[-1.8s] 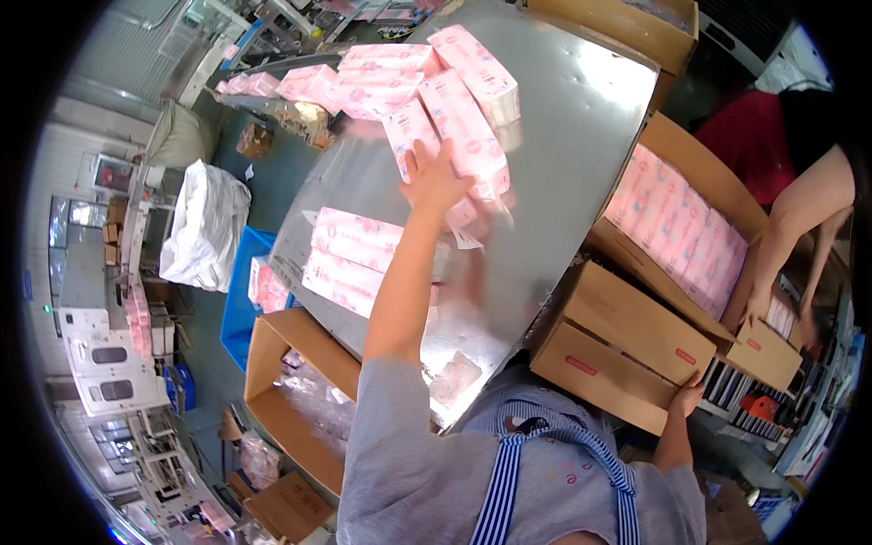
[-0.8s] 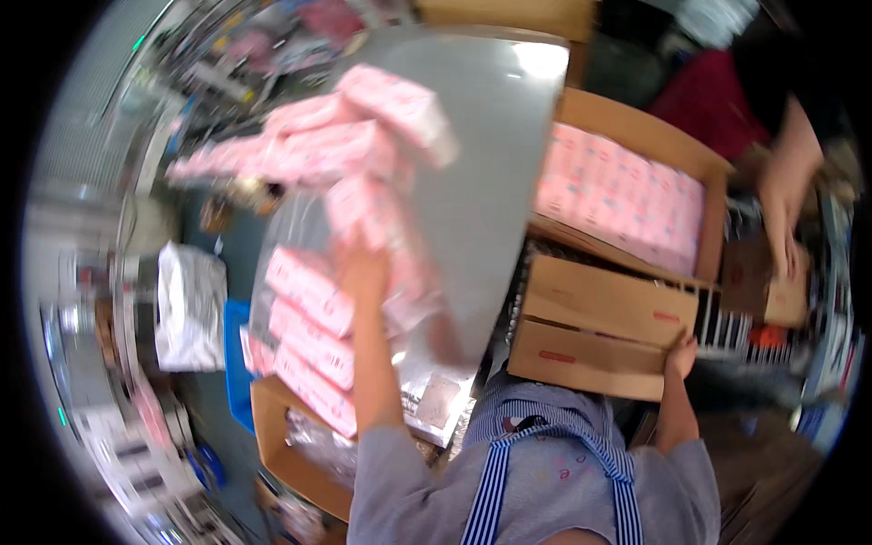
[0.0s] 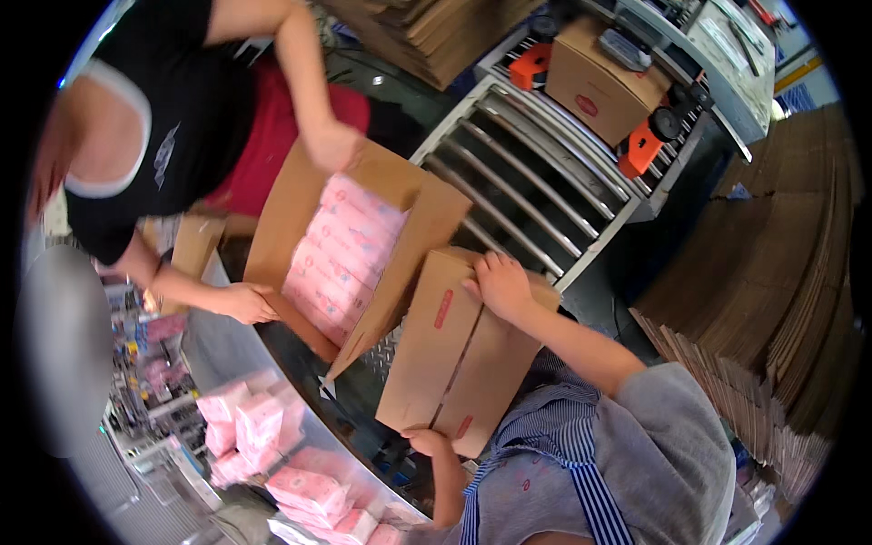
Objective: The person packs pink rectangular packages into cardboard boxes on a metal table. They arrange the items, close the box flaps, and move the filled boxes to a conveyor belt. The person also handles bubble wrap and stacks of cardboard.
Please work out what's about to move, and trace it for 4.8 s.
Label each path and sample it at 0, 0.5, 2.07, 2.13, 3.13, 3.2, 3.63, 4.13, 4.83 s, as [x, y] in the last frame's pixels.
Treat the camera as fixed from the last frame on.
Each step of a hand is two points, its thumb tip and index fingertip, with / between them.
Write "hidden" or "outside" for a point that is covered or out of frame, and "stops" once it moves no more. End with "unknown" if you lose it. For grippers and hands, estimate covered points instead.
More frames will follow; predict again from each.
cardboard box with red logos: [463, 352] [538, 181] [617, 71] [617, 71] hidden hidden hidden hidden hidden
cardboard box with red logos: hidden hidden hidden hidden hidden hidden hidden [461, 495] [404, 486]
left hand: [398, 427]/[420, 428] [458, 274]/[442, 281] [558, 345]/[553, 333] [523, 381]/[514, 369] [470, 402]/[469, 397] [474, 408]/[472, 402] [510, 439]/[496, 417] [392, 475]/[381, 479] [313, 460]/[308, 455]
right hand: [470, 281]/[485, 265] [558, 94]/[566, 95] [613, 214]/[611, 191] [608, 251]/[605, 233] unknown

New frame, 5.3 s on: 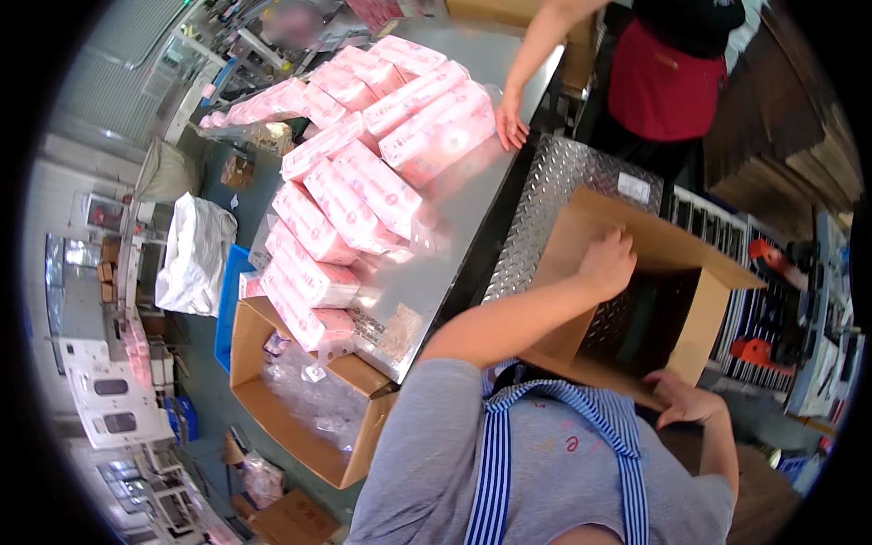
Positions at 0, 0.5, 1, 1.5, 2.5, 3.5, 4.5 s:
cardboard box with red logos: [634, 302] [623, 312] [613, 301] [604, 272] [563, 279] stops
pair of pink tissue packages: hidden hidden hidden hidden [406, 222] [520, 274] [520, 255]
left hand: [624, 269]/[622, 263] [609, 329]/[623, 309] [531, 241]/[520, 229] [511, 246]/[501, 233] [389, 253]/[383, 253] [487, 168]/[486, 168] [380, 130]/[389, 136]
right hand: [653, 430]/[650, 382] [682, 300]/[694, 287] [703, 359]/[687, 354] [693, 326]/[716, 308] [423, 202]/[429, 196] [526, 297]/[538, 272] [445, 88]/[456, 97]

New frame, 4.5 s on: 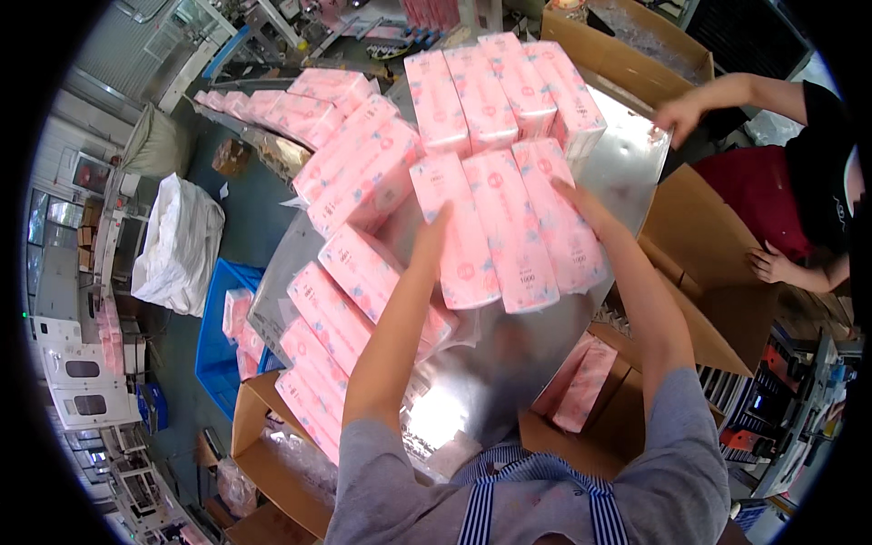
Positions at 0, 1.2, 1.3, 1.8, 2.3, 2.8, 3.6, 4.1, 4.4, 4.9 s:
pink tissue package: [334, 316] [334, 316] [334, 316] [334, 316] [334, 316] [334, 316] [334, 316] [334, 316] [334, 316] [387, 352]
pink tissue package: [381, 282] [381, 282] [381, 282] [381, 282] [457, 332] [592, 383] [577, 382] [566, 381] stops
bunch of three pink tissue packages: [508, 226] [640, 418] [635, 413] [614, 407] [617, 421] stops
clear plastic bag: hidden hidden hidden hidden hidden hidden [363, 482] [630, 428] [624, 423] hidden
left hand: [448, 209]/[453, 211] [596, 411]/[588, 398] [605, 408]/[604, 392] [610, 369]/[606, 356] [346, 438]/[329, 432] [403, 461]/[386, 457] [349, 485]/[370, 496] [629, 420]/[633, 416] [603, 410]/[603, 395] [394, 364]/[358, 354]
right hand: [554, 181]/[552, 184] [657, 464]/[684, 454] [629, 458]/[648, 444] [630, 387]/[644, 379] [467, 388]/[459, 346] [583, 397]/[630, 375] [533, 453]/[527, 431] [651, 433]/[652, 425] [647, 418]/[651, 402] [427, 298]/[401, 245]

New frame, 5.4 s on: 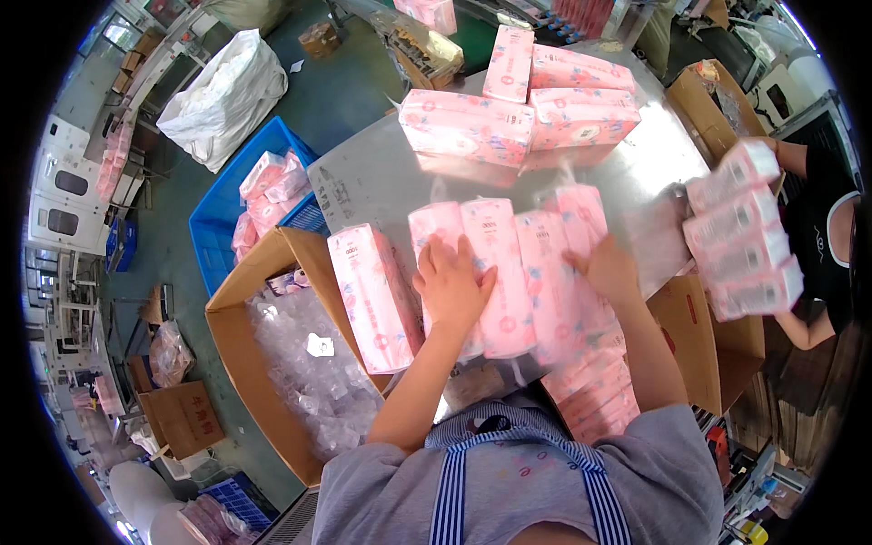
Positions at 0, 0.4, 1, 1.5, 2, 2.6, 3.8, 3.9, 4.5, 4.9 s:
cardboard box with red logos: [606, 388] [606, 388] [606, 388] [606, 388] [606, 388] [606, 388] [656, 447] [657, 448] [714, 476] [719, 486]
bunch of four pink tissue packages: [515, 277] [515, 286] [584, 327] [623, 427] [614, 416] [618, 424] hidden hidden hidden hidden
left hand: [489, 272]/[464, 239] [433, 233]/[461, 244] [456, 274]/[470, 256] [607, 363]/[607, 372] [643, 380]/[643, 364] [611, 421]/[627, 413] [616, 413]/[615, 382] [615, 411]/[611, 383] [696, 431]/[693, 412] [702, 450]/[706, 431]
right hand: [566, 255]/[606, 243] [615, 258]/[591, 270] [657, 344]/[640, 320] [637, 482]/[630, 469] [655, 408]/[659, 401] [634, 443]/[645, 432] [676, 456]/[685, 454] [674, 456]/[682, 455] [715, 466]/[724, 466] [676, 478]/[692, 476]

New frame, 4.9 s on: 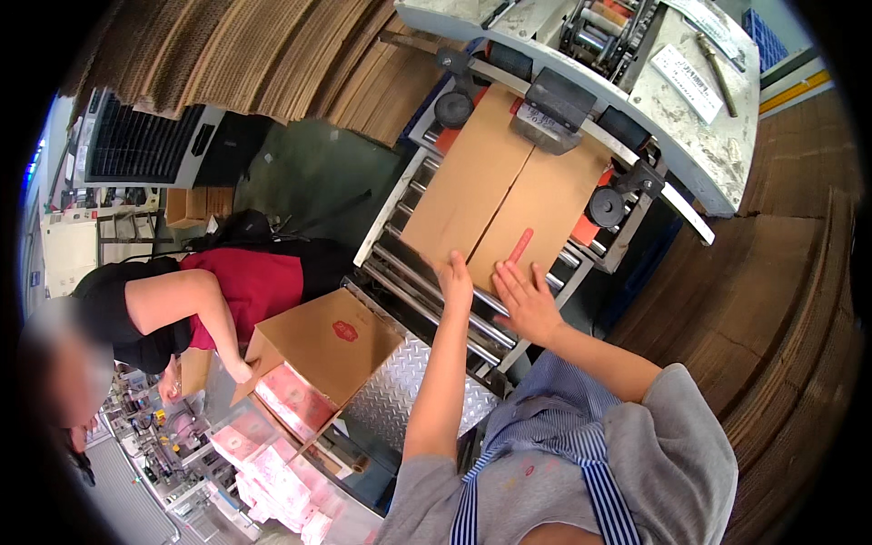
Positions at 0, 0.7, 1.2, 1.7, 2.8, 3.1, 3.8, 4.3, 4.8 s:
cardboard box with red logos: [504, 191] [578, 213] [578, 213] hidden hidden hidden hidden hidden hidden
cardboard box with red logos: hidden hidden hidden hidden [394, 499] [385, 479] [395, 468] [397, 464] [434, 459]
left hand: [453, 251]/[424, 247] [440, 444]/[438, 440] [452, 418]/[453, 410] [499, 440]/[501, 439] [378, 509]/[362, 511] [393, 519]/[388, 520] [395, 493]/[401, 470] [370, 476]/[343, 471] [373, 470]/[384, 448]
right hand: [502, 310]/[497, 269] [646, 452]/[666, 445] unknown

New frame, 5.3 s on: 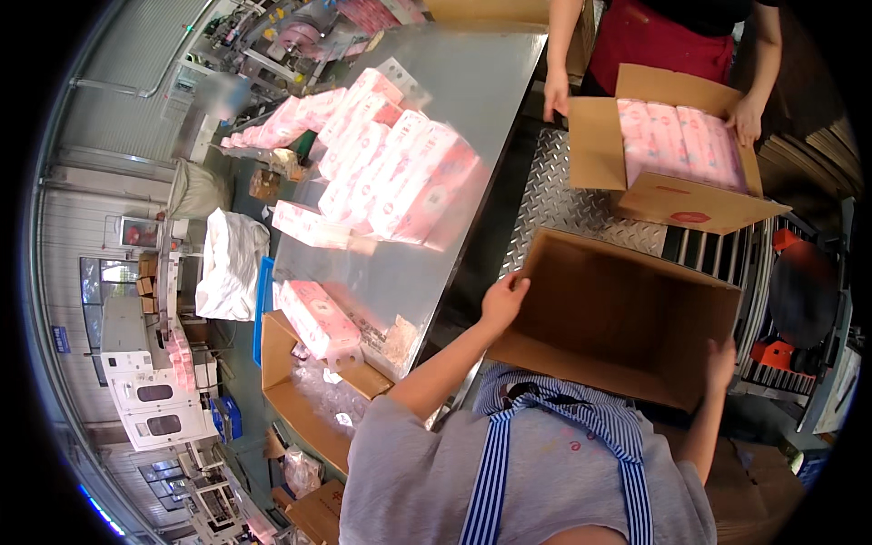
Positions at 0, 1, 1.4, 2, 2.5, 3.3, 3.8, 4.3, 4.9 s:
cardboard box with red logos: [620, 320] [576, 301] stops
bunch of five pink tissue packages: [395, 170] [405, 156] [409, 172] [393, 200] [403, 240] [591, 286] [584, 303] [578, 291] [578, 291]
left hand: [525, 277]/[512, 271] [368, 125]/[354, 119] [365, 153]/[348, 136] [331, 200]/[351, 207] [297, 204]/[323, 214] [534, 272]/[524, 264] [557, 330]/[541, 290] [490, 288]/[487, 273] [374, 416]/[357, 408]
right hand: [712, 340]/[726, 327] [514, 246]/[537, 214] [459, 205]/[491, 185] [453, 167]/[468, 176] [528, 178]/[531, 203] [655, 266]/[665, 263] [605, 333]/[635, 305] [593, 340]/[587, 330] [600, 302]/[598, 298]

